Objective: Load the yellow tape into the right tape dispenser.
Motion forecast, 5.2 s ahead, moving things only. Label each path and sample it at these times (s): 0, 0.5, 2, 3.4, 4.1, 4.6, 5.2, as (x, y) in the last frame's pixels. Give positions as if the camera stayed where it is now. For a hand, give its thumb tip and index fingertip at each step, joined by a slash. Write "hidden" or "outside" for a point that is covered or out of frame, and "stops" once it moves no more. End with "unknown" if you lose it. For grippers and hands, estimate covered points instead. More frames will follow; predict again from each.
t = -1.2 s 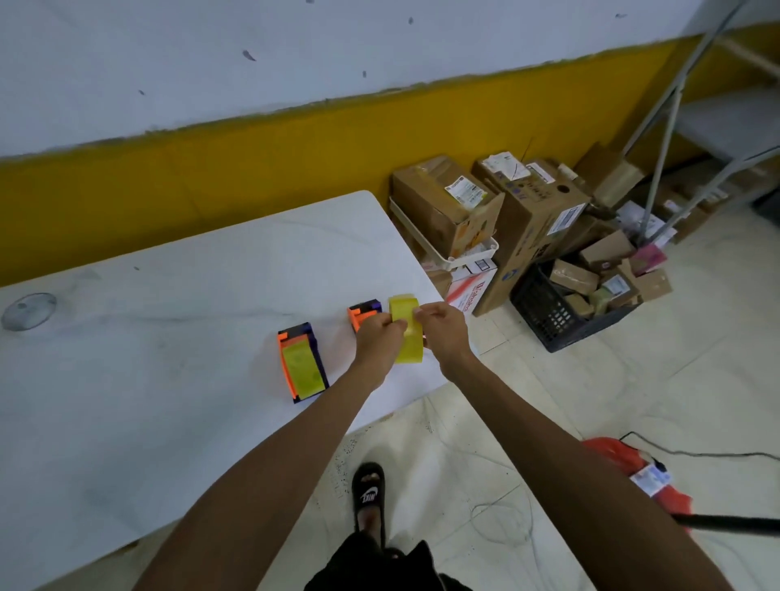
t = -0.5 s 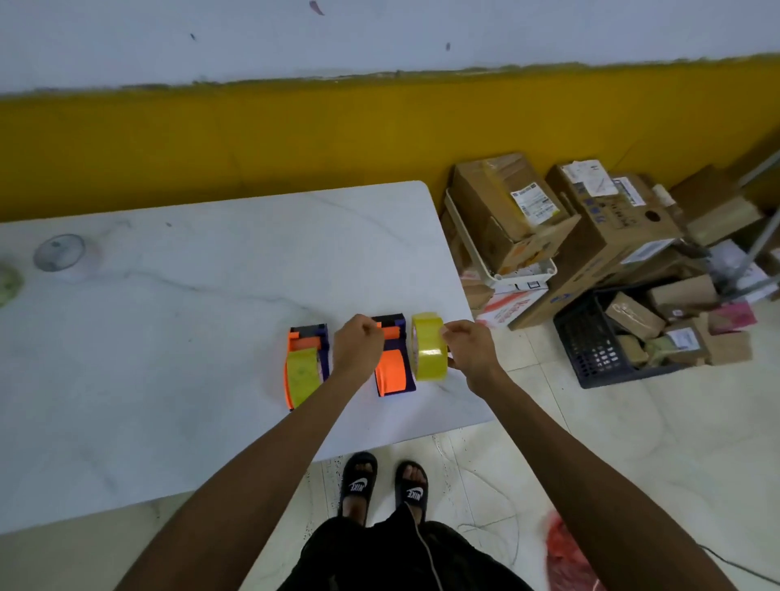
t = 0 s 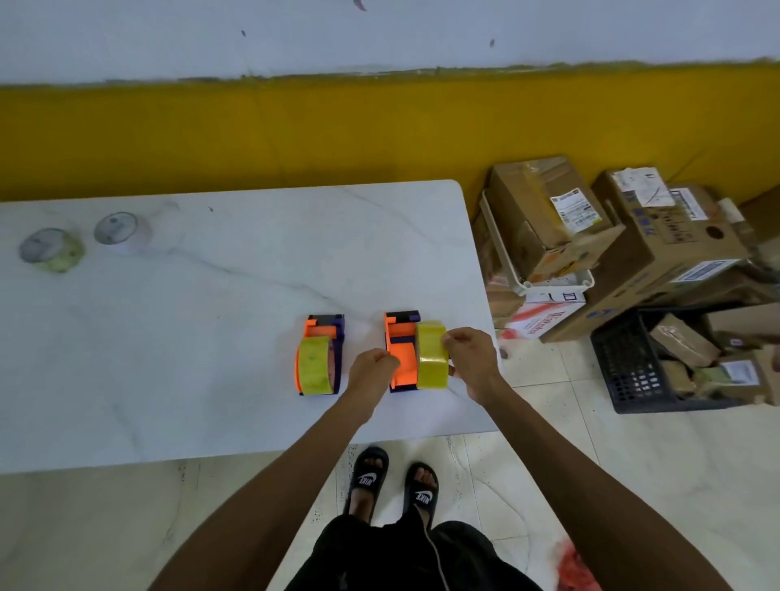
yellow tape roll: (431, 356) (410, 351) (401, 343) (380, 374) (391, 348) (398, 335) (392, 333)
orange and blue tape dispenser: (403, 351) (403, 346) (399, 337) (387, 351) (400, 322) (390, 320) (385, 317)
left hand: (395, 365)/(400, 367) (399, 341)/(402, 347) (420, 345)/(387, 352) (385, 399)/(365, 383) (401, 362)/(379, 352) (417, 322)/(389, 343) (409, 328)/(383, 341)
right hand: (444, 338)/(440, 338) (425, 339)/(419, 339) (410, 318)/(408, 327) (423, 299)/(419, 302) (404, 329)/(389, 321) (416, 337)/(388, 337) (428, 361)/(392, 397)

